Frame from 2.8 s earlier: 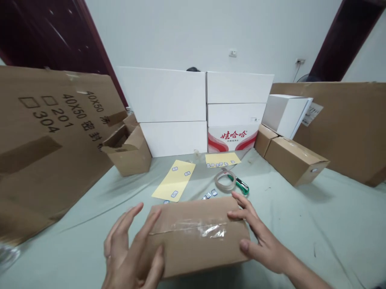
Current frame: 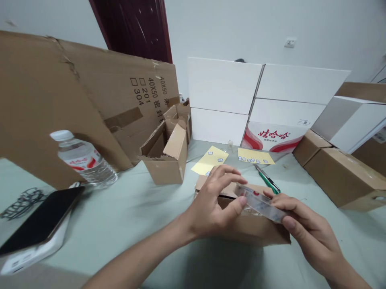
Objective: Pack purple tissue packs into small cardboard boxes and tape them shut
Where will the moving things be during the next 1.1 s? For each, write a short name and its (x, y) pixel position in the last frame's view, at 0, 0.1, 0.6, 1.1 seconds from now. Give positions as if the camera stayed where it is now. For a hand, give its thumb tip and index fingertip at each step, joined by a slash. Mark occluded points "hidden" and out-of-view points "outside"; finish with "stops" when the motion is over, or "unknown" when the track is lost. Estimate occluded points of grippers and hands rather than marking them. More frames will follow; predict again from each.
left hand: (244, 199)/(247, 188) (251, 204)/(253, 201) (251, 203)/(257, 208) (248, 199)/(246, 194)

